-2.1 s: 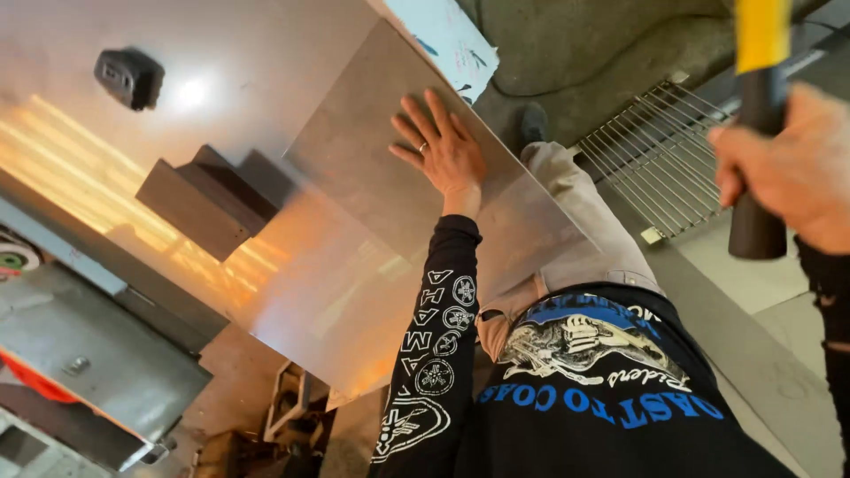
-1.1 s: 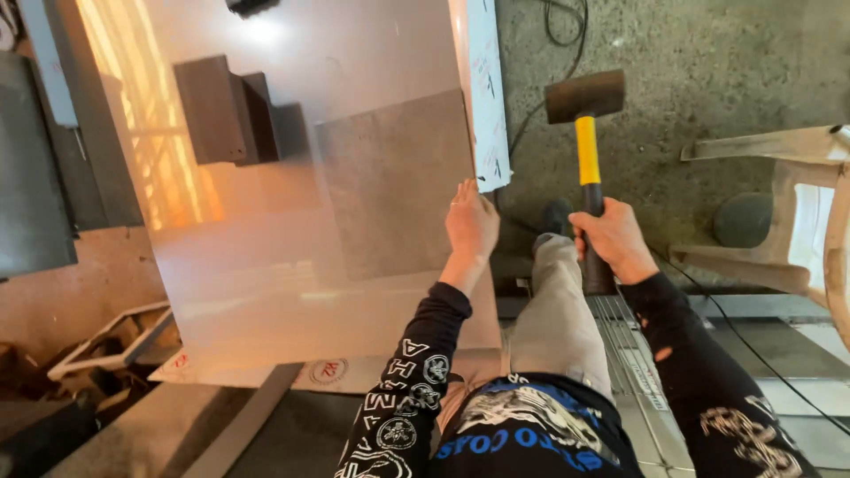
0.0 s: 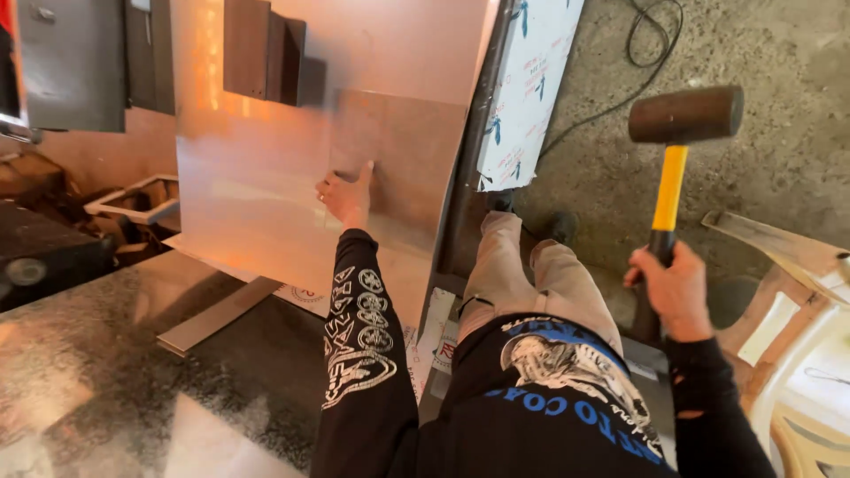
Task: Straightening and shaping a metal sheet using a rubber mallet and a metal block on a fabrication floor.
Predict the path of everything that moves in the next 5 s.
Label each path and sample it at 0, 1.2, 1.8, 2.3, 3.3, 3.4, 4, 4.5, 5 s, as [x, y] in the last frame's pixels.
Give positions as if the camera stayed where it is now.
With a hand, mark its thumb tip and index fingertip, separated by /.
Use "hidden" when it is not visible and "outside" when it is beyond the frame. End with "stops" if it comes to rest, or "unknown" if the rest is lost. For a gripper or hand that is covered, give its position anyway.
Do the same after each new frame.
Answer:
rubber mallet with yellow and black handle: [669, 199] [589, 185] [540, 121] [712, 187] [559, 63] [686, 60] [578, 19] [537, 94] [567, 98]
small square grey metal plate: [392, 166] [400, 170] [398, 78] [401, 82] [417, 33] outside [408, 7] [405, 17] [397, 91]
left hand: [372, 163]/[335, 171] [335, 154]/[322, 174] [358, 62]/[336, 72] [360, 67]/[335, 83] [375, 8]/[348, 30] outside outside outside [357, 88]/[342, 88]
right hand: [635, 253]/[638, 257] [575, 224]/[577, 232] [511, 166]/[511, 183] [644, 189]/[634, 202] [525, 106]/[529, 123] [631, 109]/[632, 123] [551, 64]/[555, 82] [504, 146]/[510, 156] unknown

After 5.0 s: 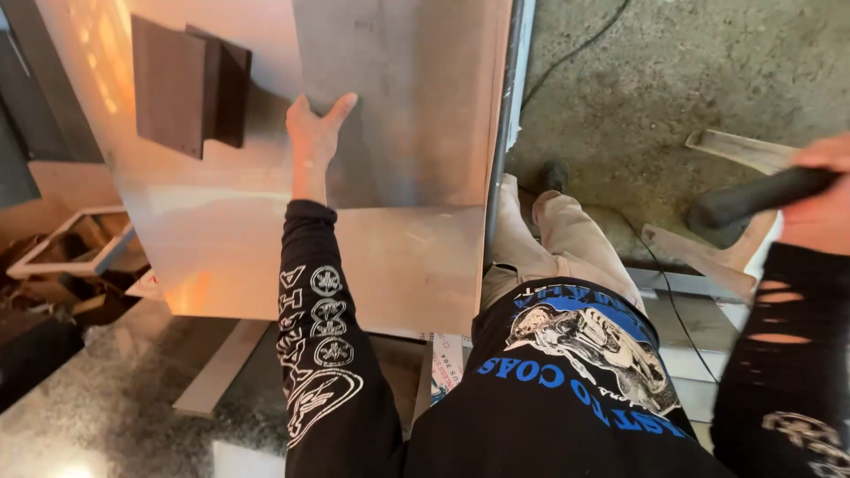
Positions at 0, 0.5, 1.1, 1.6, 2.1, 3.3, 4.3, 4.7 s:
rubber mallet with yellow and black handle: [656, 95] [708, 99] outside outside outside outside outside outside
small square grey metal plate: [398, 93] [401, 98] outside outside outside outside outside outside
left hand: [352, 101]/[328, 101] [353, 91]/[328, 99] outside outside outside outside outside outside

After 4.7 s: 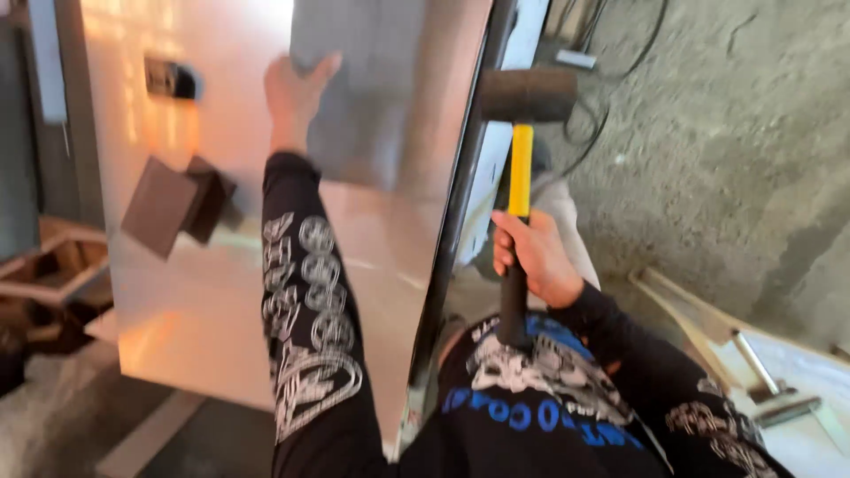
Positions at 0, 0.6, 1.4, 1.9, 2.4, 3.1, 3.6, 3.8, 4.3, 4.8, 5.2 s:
rubber mallet with yellow and black handle: [521, 183] [776, 158] outside outside outside outside outside outside outside outside outside
small square grey metal plate: [379, 80] [376, 61] outside outside outside outside outside outside outside outside outside
left hand: [341, 46]/[305, 53] [336, 27]/[300, 59] outside outside outside outside outside outside outside outside outside
right hand: [504, 208]/[512, 223] [754, 159]/[753, 165] outside outside outside outside outside outside outside outside outside

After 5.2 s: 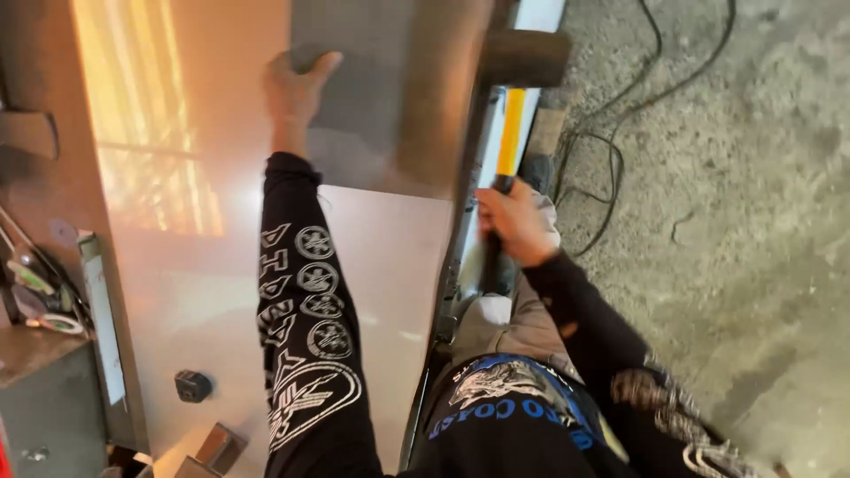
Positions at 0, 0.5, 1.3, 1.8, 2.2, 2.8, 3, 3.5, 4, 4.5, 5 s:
rubber mallet with yellow and black handle: [511, 139] [709, 110] [556, 63] [605, 19] outside outside outside outside outside outside outside
small square grey metal plate: [382, 86] [389, 48] [409, 15] [399, 36] [399, 41] outside outside outside outside outside outside
left hand: [342, 58]/[310, 61] [343, 5]/[307, 23] outside/[321, 13] [353, 1]/[324, 19] [351, 1]/[320, 22] outside outside outside outside outside outside
right hand: [523, 187]/[526, 194] [645, 150]/[651, 158] [519, 117]/[525, 124] [578, 73]/[591, 79] outside outside outside outside outside outside outside

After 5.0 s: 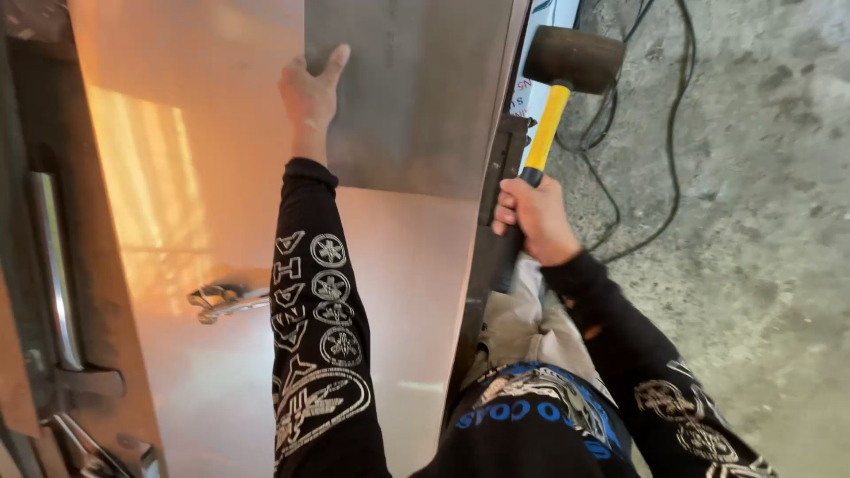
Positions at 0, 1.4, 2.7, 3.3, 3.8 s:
rubber mallet with yellow and black handle: [545, 137] [644, 117] [583, 15] outside [720, 5]
small square grey metal plate: [401, 86] [420, 21] outside [432, 2] [429, 13]
left hand: [349, 55]/[306, 64] outside/[330, 23] outside outside outside
right hand: [500, 189]/[510, 195] [608, 154]/[612, 165] [551, 67]/[559, 75] [560, 57]/[571, 63] [646, 61]/[655, 67]

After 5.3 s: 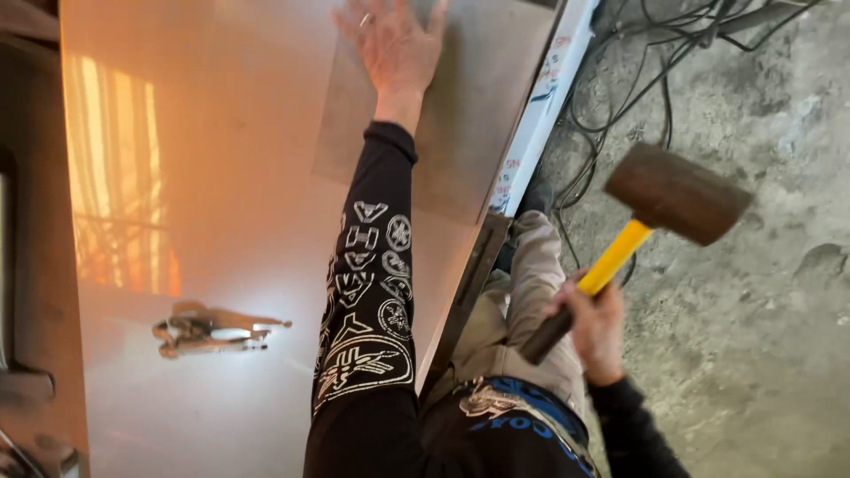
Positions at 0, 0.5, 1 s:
rubber mallet with yellow and black handle: [618, 255] [638, 293] [545, 302]
small square grey metal plate: [432, 100] [415, 159] [400, 181]
left hand: [434, 27]/outside [413, 167]/[365, 127] [415, 201]/[375, 162]
right hand: [570, 282]/[575, 281] [604, 301]/[604, 308] [514, 313]/[514, 326]

